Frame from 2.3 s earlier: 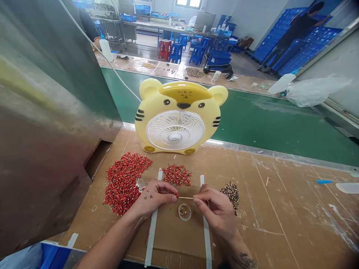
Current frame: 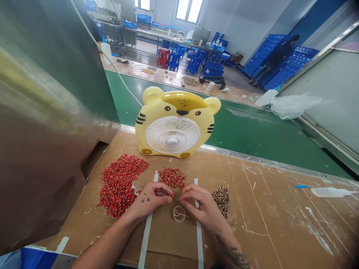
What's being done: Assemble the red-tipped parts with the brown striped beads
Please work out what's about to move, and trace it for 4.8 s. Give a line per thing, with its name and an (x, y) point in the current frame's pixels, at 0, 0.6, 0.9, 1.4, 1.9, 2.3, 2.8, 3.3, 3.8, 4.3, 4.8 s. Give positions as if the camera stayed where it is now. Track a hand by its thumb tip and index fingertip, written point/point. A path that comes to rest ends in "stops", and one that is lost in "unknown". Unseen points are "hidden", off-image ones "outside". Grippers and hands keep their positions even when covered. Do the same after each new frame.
small red-tipped part: (172, 197) (172, 196) (173, 196) (173, 196) (180, 181) hidden hidden hidden hidden hidden hidden
brown striped bead: (179, 200) (174, 197) (175, 196) (175, 196) (181, 181) hidden hidden hidden hidden hidden hidden
left hand: (175, 201)/(173, 197) (174, 200)/(174, 197) (173, 199)/(174, 197) (172, 197)/(174, 198) (154, 186)/(157, 187) (141, 190)/(141, 198) (156, 193)/(160, 196) (177, 191)/(176, 190) (172, 187)/(172, 185) (174, 189)/(174, 186) (176, 191)/(176, 188)
right hand: (184, 199)/(181, 203) (176, 197)/(175, 200) (177, 197)/(174, 198) (177, 197)/(175, 199) (182, 183)/(179, 183) (190, 185)/(188, 186) (189, 216)/(185, 218) (187, 216)/(182, 220) (182, 221)/(178, 223) (185, 213)/(183, 218) (183, 214)/(181, 220)

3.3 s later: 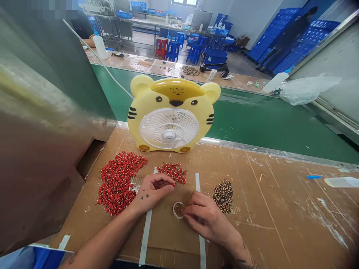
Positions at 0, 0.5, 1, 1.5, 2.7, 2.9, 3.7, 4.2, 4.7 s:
thin wooden toothpick: (181, 214) (177, 211) (179, 212) (177, 212) (183, 191) (184, 191) (180, 211) stops
small red-tipped part: (173, 185) (170, 183) (171, 184) (172, 185) (176, 192) (176, 191) (176, 191) (174, 189) (178, 193)
brown striped bead: hidden hidden hidden hidden hidden hidden hidden (209, 205) (182, 194)
left hand: (175, 188)/(175, 186) (170, 184)/(171, 182) (172, 186)/(173, 183) (174, 188)/(174, 184) (178, 194)/(178, 191) (178, 193)/(178, 191) (177, 193)/(177, 189) (176, 191)/(176, 188) (178, 195)/(181, 194)
right hand: (187, 213)/(182, 217) (181, 219)/(177, 220) (185, 210)/(182, 215) (183, 211)/(181, 217) (192, 193)/(189, 196) (193, 191)/(192, 197) (214, 211)/(209, 210) (214, 206)/(211, 211) (185, 196)/(184, 199)

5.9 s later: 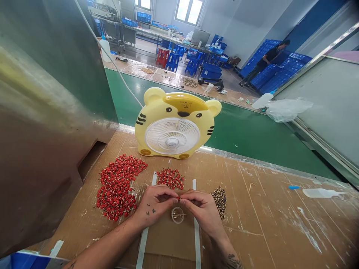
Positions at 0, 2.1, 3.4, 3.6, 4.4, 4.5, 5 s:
thin wooden toothpick: (179, 215) (178, 217) (184, 201) (183, 201) (180, 213) stops
left hand: (176, 199)/(179, 199) (150, 200)/(148, 206) (174, 200)/(174, 197) stops
right hand: (180, 200)/(178, 202) (182, 216)/(180, 220) (195, 204)/(193, 208) (192, 203)/(190, 208) (214, 203)/(210, 204) (216, 208)/(210, 207) (211, 209)/(208, 212)

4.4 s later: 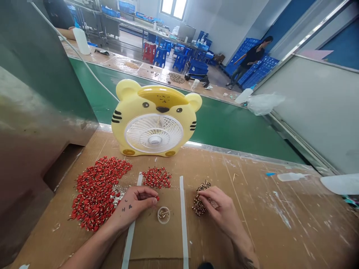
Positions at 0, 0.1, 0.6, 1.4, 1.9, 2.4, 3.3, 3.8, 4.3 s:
small red-tipped part: (158, 198) (158, 198) (158, 199) (158, 199) (158, 198) (159, 199) (168, 180) hidden hidden
brown striped bead: hidden hidden (192, 202) (175, 193) (160, 198) (160, 199) (170, 180) hidden hidden
left hand: (158, 201)/(158, 198) (158, 200)/(158, 198) (158, 201)/(158, 198) (159, 201)/(158, 198) (157, 200)/(160, 198) (157, 200)/(161, 198) (113, 195)/(117, 202) (119, 194)/(122, 200) (144, 195)/(150, 199)
right hand: (199, 198)/(195, 199) (201, 203)/(196, 202) (196, 204)/(194, 208) (178, 197)/(172, 197) (162, 199)/(160, 202) (162, 200)/(160, 200) (172, 182)/(170, 182) (170, 214)/(167, 217) (170, 213)/(168, 219)

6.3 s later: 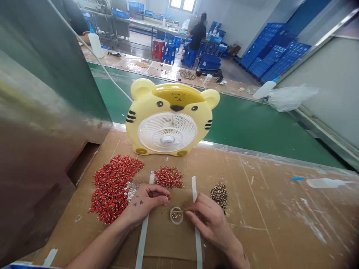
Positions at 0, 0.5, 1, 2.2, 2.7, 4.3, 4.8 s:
brown striped bead: hidden hidden (195, 191) (172, 196) (171, 197) hidden hidden
left hand: (170, 200)/(169, 196) (169, 198)/(168, 194) (170, 199)/(169, 195) (167, 199)/(170, 196) (167, 199)/(170, 198) (129, 195)/(133, 201) unknown
right hand: (192, 208)/(190, 213) (204, 203)/(199, 204) (201, 198)/(196, 200) (173, 199)/(173, 198) (171, 199)/(170, 200) (186, 214)/(184, 214) (176, 210)/(178, 206)

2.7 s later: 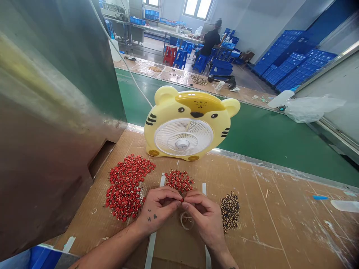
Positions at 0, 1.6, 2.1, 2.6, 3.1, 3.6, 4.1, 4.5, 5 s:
thin wooden toothpick: (188, 218) (192, 219) (190, 219) (188, 219) (186, 219) (192, 219) (192, 204) (194, 207) (189, 220)
left hand: (180, 202)/(184, 202) (142, 195)/(145, 201) unknown
right hand: (184, 203)/(184, 204) (198, 220)/(196, 220) (187, 216)/(188, 211) (185, 217)/(189, 219) (193, 216)/(192, 223) (201, 218)/(200, 224) (203, 206)/(201, 211) (204, 208)/(204, 216) (226, 207)/(221, 207)

